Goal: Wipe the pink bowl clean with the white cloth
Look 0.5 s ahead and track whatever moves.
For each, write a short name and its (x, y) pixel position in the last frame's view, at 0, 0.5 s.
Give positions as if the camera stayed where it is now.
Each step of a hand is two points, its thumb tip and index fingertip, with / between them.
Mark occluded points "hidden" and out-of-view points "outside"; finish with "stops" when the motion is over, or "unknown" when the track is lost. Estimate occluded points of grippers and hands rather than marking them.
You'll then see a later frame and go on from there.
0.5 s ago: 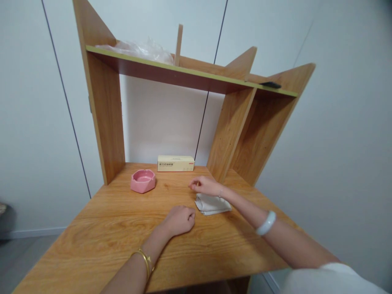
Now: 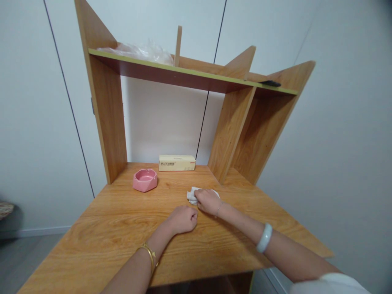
white cloth: (201, 195) (137, 198)
left hand: (193, 219)/(194, 226) (197, 221)/(196, 217)
right hand: (201, 202)/(196, 199) (125, 206)/(124, 205)

